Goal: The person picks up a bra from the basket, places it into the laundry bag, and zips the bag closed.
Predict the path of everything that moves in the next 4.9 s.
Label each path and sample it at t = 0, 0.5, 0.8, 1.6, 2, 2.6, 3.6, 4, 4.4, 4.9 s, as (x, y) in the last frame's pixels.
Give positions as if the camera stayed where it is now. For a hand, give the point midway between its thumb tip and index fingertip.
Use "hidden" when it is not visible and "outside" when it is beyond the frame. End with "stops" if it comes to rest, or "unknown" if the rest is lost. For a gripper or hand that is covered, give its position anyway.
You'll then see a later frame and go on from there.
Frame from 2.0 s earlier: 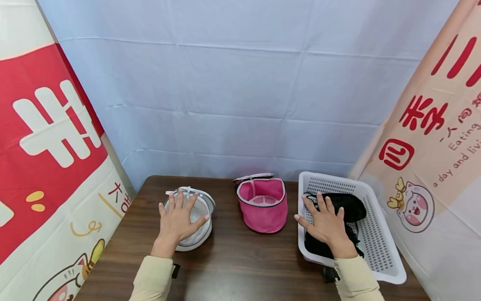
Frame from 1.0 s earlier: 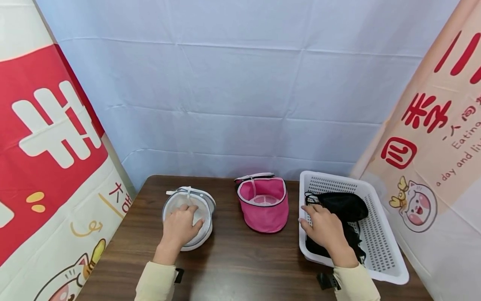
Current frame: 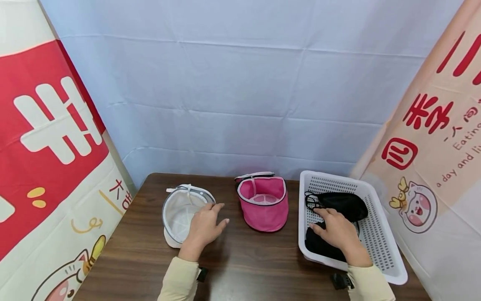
left hand: (231, 211) (241, 211) (242, 210) (248, 199) (249, 197) (248, 193) (247, 192) (247, 193) stops
right hand: (318, 217) (326, 219) (328, 219) (330, 221) (326, 221) (321, 222) (321, 222) (320, 224) (319, 224) (322, 227)

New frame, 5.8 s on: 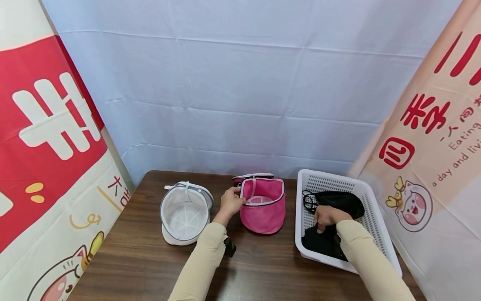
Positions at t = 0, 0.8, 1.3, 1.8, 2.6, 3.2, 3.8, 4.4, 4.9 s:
black bra: (321, 242) (321, 238) (323, 233) (323, 233) (323, 230) (322, 234) stops
right hand: (324, 227) (326, 224) (325, 215) (329, 214) (327, 213) (315, 216) (314, 222) (315, 223) (319, 215)

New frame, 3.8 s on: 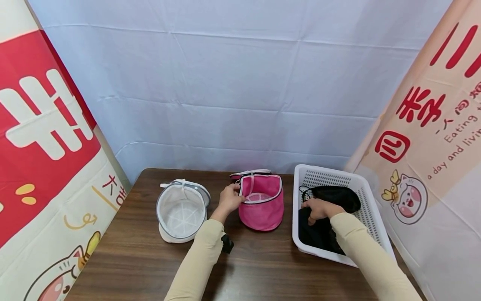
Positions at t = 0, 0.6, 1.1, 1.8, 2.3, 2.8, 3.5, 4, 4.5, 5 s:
black bra: (316, 232) (316, 231) (319, 229) (322, 222) (324, 218) (325, 213) (326, 204) (327, 197) (327, 192) (326, 184)
right hand: (311, 217) (312, 218) (316, 210) (323, 203) (329, 193) (336, 186) (345, 175) (349, 171) (350, 171) (354, 167)

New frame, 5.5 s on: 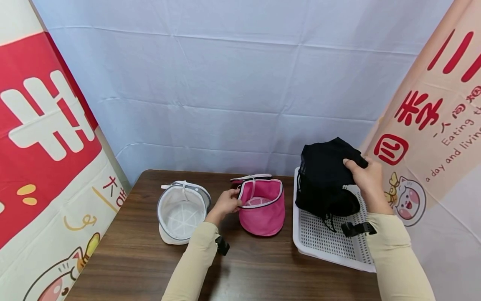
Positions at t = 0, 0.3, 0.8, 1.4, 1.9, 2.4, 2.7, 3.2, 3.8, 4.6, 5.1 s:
black bra: (327, 173) (324, 169) (316, 163) (307, 154) (297, 149) (288, 148) (281, 151) (276, 158) (270, 168) (263, 179) (267, 177)
right hand: (356, 156) (352, 158) (344, 150) (335, 147) (325, 142) (317, 140) (309, 142) (303, 148) (293, 158) (281, 167) (287, 168)

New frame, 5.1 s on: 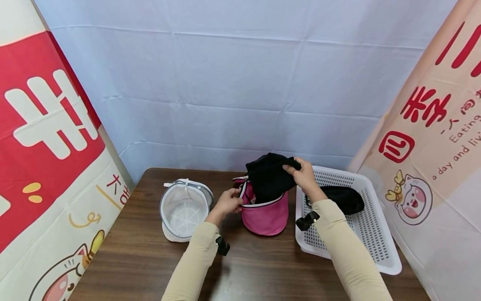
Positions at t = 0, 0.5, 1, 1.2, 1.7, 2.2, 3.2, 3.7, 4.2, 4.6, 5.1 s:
black bra: (269, 176) (276, 173) (279, 173) (279, 174) (275, 181) (269, 184) (262, 185) (264, 188) (264, 192) (263, 194) (261, 196)
right hand: (290, 166) (299, 166) (303, 162) (304, 164) (291, 170) (282, 171) (275, 173) (278, 177) (278, 180) (277, 183) (277, 189)

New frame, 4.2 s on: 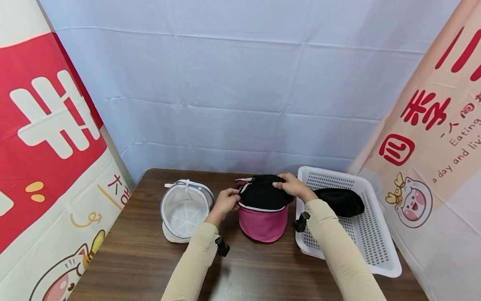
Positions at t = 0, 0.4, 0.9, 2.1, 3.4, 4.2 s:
black bra: (265, 193) (264, 195) (262, 197) (259, 205) (261, 208) (261, 208)
right hand: (278, 182) (277, 185) (277, 190) (272, 201) (272, 203) (274, 189)

